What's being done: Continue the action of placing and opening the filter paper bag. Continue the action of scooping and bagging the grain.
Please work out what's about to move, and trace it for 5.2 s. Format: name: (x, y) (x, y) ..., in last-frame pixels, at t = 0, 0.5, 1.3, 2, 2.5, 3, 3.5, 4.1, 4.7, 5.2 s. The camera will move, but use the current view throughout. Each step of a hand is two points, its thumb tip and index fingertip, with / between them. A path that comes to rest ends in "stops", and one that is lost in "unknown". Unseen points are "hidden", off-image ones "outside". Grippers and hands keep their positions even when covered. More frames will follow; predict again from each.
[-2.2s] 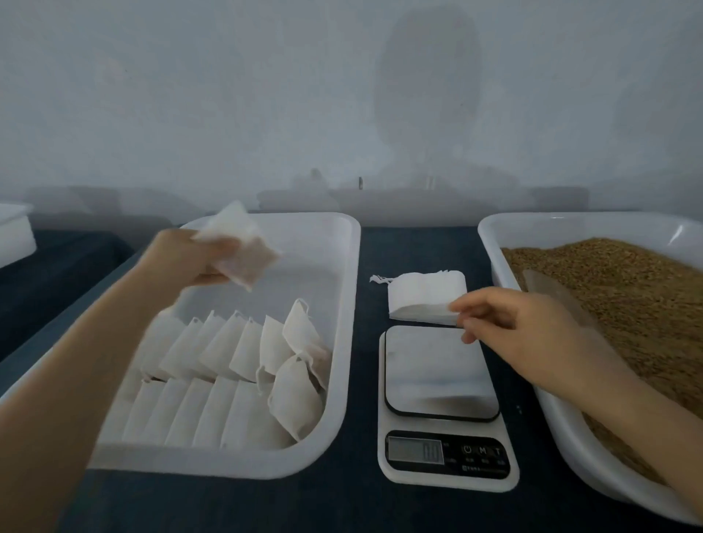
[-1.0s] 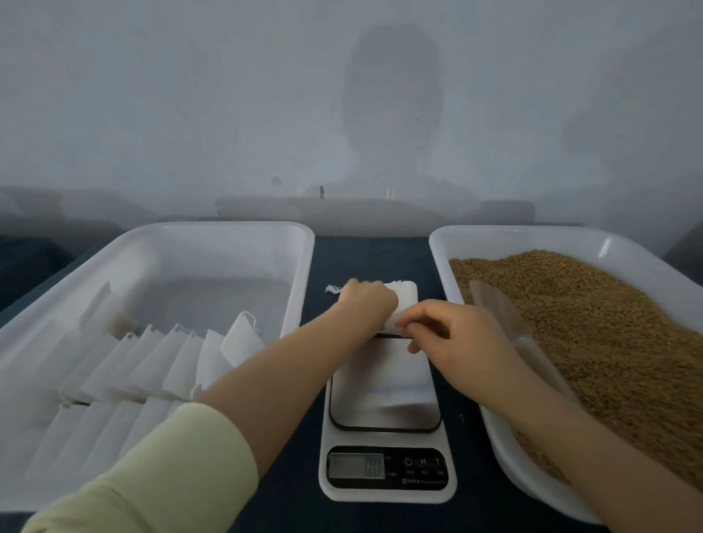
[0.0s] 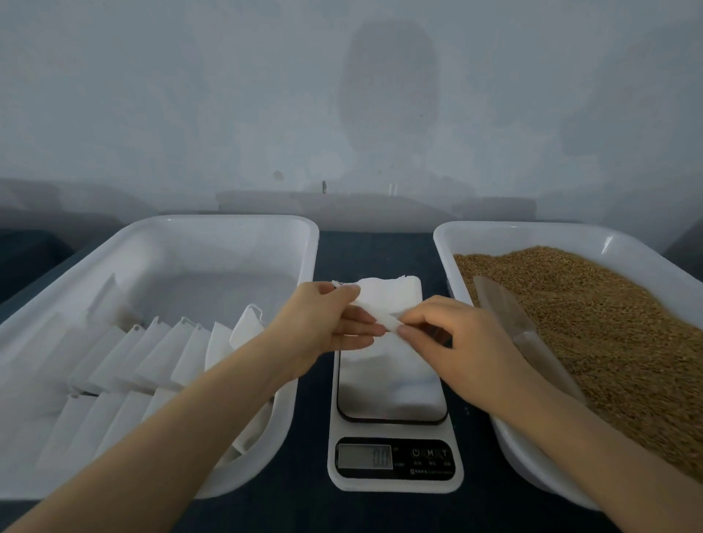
white filter paper bag: (379, 315) (400, 310) (400, 318) (389, 312) (411, 290) (409, 325) (399, 347) stops
clear plastic scoop: (512, 315) (512, 315) (512, 315) (512, 315) (512, 315) (512, 315) (494, 311) (524, 292) (503, 298) (496, 294)
left hand: (356, 280)/(360, 294) (399, 319)/(389, 319) (418, 342)/(406, 297) (367, 268)/(385, 282) (371, 275)/(377, 288) (428, 346)/(422, 289) (418, 352)/(412, 309) (420, 358)/(415, 314) stops
right hand: (399, 328)/(394, 324) (390, 333)/(412, 335) (409, 336)/(409, 358) (406, 312)/(394, 311) (416, 307)/(409, 299) (408, 320)/(401, 338) (494, 290)/(501, 304) (547, 315)/(572, 306) (519, 324)/(518, 319) (505, 299)/(518, 329)

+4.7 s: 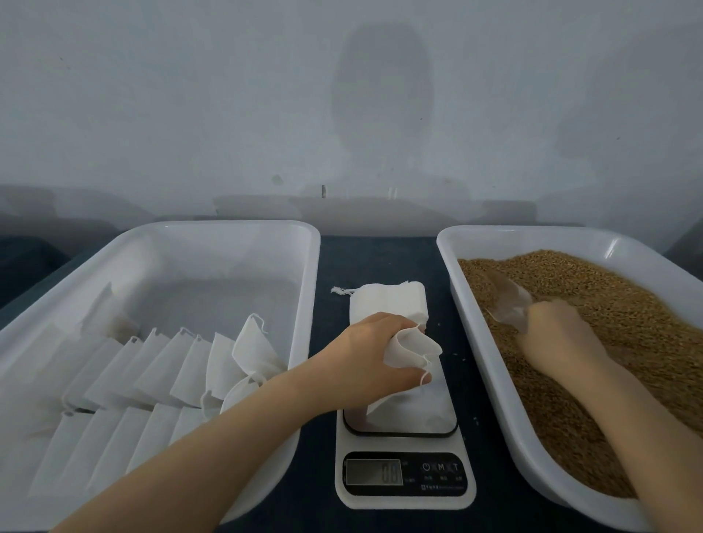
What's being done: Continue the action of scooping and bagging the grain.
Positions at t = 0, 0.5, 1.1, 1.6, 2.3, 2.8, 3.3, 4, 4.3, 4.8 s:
white filter paper bag: (408, 358) (406, 355) (404, 351) (384, 321) (398, 344) (403, 350) (409, 341) (410, 349) stops
clear plastic scoop: (511, 304) (505, 301) (508, 285) (471, 255) (474, 311) (471, 317) (483, 307) (455, 297) (451, 303) (544, 348)
left hand: (430, 369)/(421, 319) (430, 368)/(422, 321) (429, 363)/(422, 319) (402, 330)/(397, 302) (414, 357)/(411, 313) (432, 363)/(420, 320) (447, 362)/(432, 294) (442, 358)/(423, 291) (435, 363)/(416, 310) (424, 353)/(414, 315)
right hand: (527, 331)/(525, 326) (514, 305)/(527, 336) (518, 301)/(530, 314) (522, 285)/(518, 257) (550, 310)/(508, 272) (539, 300)/(496, 283) (564, 288)/(514, 270) (570, 252)/(508, 271) (568, 260)/(507, 265) unknown

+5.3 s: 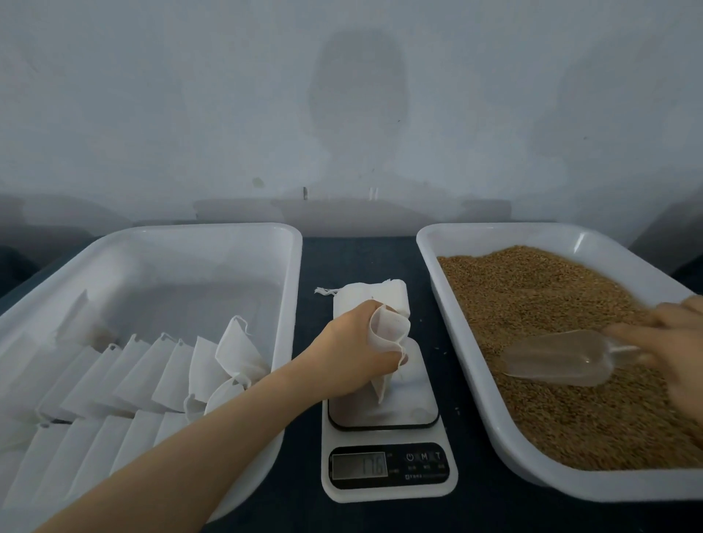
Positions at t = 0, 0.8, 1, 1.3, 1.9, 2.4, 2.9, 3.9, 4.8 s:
clear plastic scoop: (566, 358) (503, 332) (511, 328) (516, 333) (522, 284) (459, 308) (448, 299) (428, 288) (485, 319)
left hand: (404, 349)/(396, 313) (402, 352)/(398, 320) (403, 351)/(399, 318) (402, 350)/(397, 316) (408, 343)/(397, 317) (417, 344)/(402, 323) (418, 345)/(404, 314) (420, 340)/(400, 305) (408, 334)/(393, 318)
right hand: (655, 397)/(600, 354) (533, 342)/(518, 327) (542, 344)/(528, 334) (553, 356)/(533, 338) (586, 319)/(563, 280) (538, 300)/(498, 274) (523, 278)/(485, 261) (535, 243)/(467, 237) (513, 337)/(528, 358)

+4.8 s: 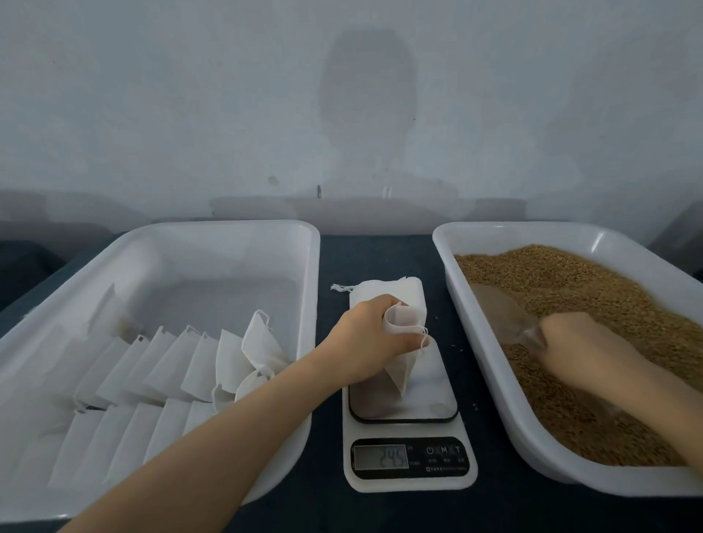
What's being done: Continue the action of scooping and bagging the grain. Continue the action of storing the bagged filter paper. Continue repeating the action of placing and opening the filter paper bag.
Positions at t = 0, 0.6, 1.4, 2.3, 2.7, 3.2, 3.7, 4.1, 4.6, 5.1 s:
white filter paper bag: (403, 343) (402, 345) (409, 327) (406, 341) (405, 341) (405, 344) (402, 339) (225, 254) (128, 315) (131, 314)
clear plastic scoop: (504, 316) (509, 300) stops
left hand: (429, 330)/(413, 315) (421, 341)/(413, 317) (386, 307)/(390, 301) (393, 331)/(390, 317) (394, 331)/(391, 317) (397, 337)/(395, 323) (399, 322)/(380, 347) (211, 247)/(208, 261) (105, 318)/(102, 328) (313, 264)/(320, 270)
right hand: (531, 335)/(547, 356) (388, 326)/(402, 342) (433, 303)/(414, 273) (431, 313)/(415, 284) (429, 314)/(415, 285) (421, 328)/(416, 320) (406, 328)/(401, 311) (422, 304)/(411, 291) (422, 299)/(410, 286) (441, 292)/(426, 287)

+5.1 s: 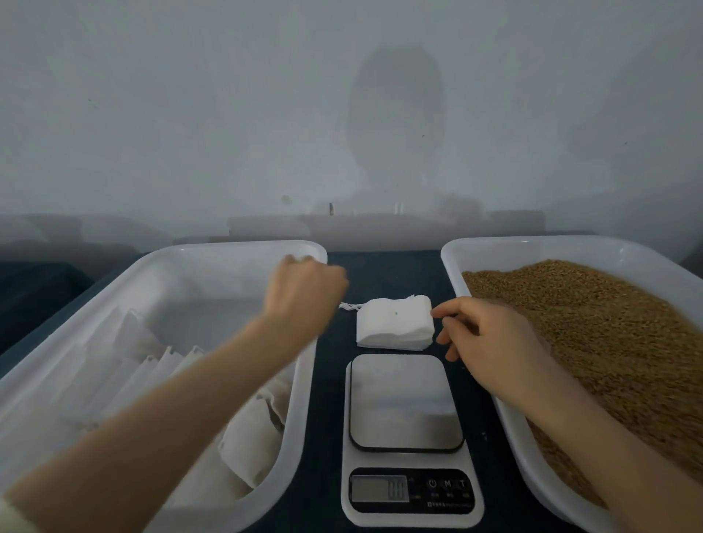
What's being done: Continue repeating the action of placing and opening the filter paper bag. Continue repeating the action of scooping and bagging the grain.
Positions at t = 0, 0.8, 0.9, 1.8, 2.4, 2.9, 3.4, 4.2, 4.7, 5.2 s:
white filter paper bag: hidden (397, 303) (386, 291) (392, 339) (413, 365) (395, 344) (408, 347) (400, 330) (408, 330) (402, 360)
left hand: (317, 285)/(324, 290) (391, 307)/(370, 312) (377, 286)/(370, 299) (384, 339)/(369, 300) (419, 358)/(428, 370) (403, 330)/(400, 352) (408, 340)/(398, 362) (367, 305)/(374, 309) (392, 308)/(369, 278) (430, 380)/(419, 324)
right hand: (445, 314)/(429, 308) (444, 313)/(425, 313) (444, 313)/(425, 313) (414, 320)/(414, 335) (405, 337)/(408, 355) (392, 352)/(392, 337) (416, 334)/(423, 338) (425, 329)/(410, 325) (432, 332)/(420, 339) (409, 347)/(401, 353)

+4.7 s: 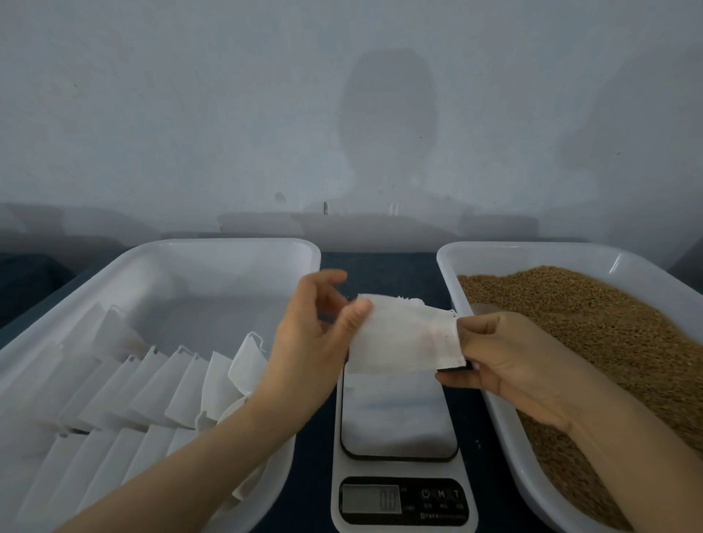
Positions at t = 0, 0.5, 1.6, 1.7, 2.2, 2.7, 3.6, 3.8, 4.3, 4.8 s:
white filter paper bag: (404, 335) (396, 365) (395, 369) (396, 370) (397, 370) (397, 371) (395, 369) (395, 368) (395, 368) (396, 384)
clear plastic scoop: (487, 310) (487, 310) (597, 331) (603, 333) (521, 341) (516, 336) (511, 308) (518, 294) (496, 356) (475, 372)
left hand: (388, 311)/(365, 280) (424, 387)/(414, 329) (422, 400)/(405, 336) (422, 399)/(406, 337) (421, 405)/(405, 339) (422, 405)/(405, 341) (421, 401)/(409, 337) (421, 400)/(411, 338) (421, 398)/(411, 330) (419, 418)/(419, 344)
right hand: (429, 337)/(415, 345) (405, 352)/(396, 358) (634, 361)/(636, 345) (642, 370)/(633, 344) (540, 377)/(542, 354) (532, 350)/(535, 355) (550, 346)/(552, 335) (581, 340)/(569, 315) (617, 366)/(571, 337) (581, 378)/(535, 341)

